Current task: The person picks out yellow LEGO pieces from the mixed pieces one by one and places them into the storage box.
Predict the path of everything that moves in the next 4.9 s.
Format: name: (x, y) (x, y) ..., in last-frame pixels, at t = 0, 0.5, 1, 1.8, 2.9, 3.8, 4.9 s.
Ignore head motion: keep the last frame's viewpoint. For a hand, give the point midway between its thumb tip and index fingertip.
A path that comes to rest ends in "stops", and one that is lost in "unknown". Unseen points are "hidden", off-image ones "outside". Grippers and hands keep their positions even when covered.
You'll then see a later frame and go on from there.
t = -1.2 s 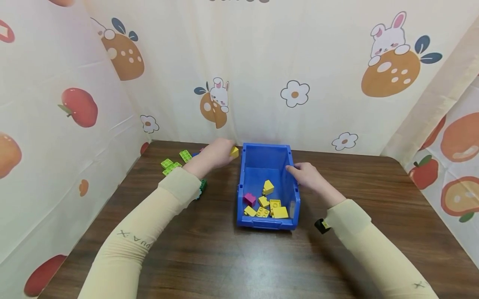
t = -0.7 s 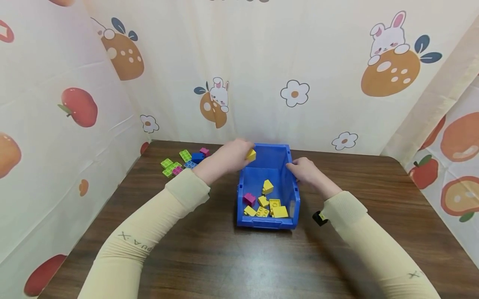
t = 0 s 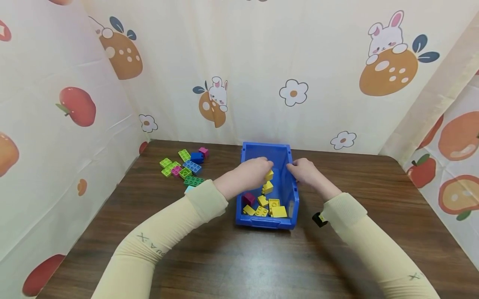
yellow LEGO brick: (269, 175) (273, 192) (274, 200) (271, 198) stops
magenta LEGO brick: (249, 199) hidden hidden hidden (243, 165) (214, 167) hidden
left hand: (271, 177) (275, 193) (277, 198) (264, 200) (246, 171) (215, 168) unknown

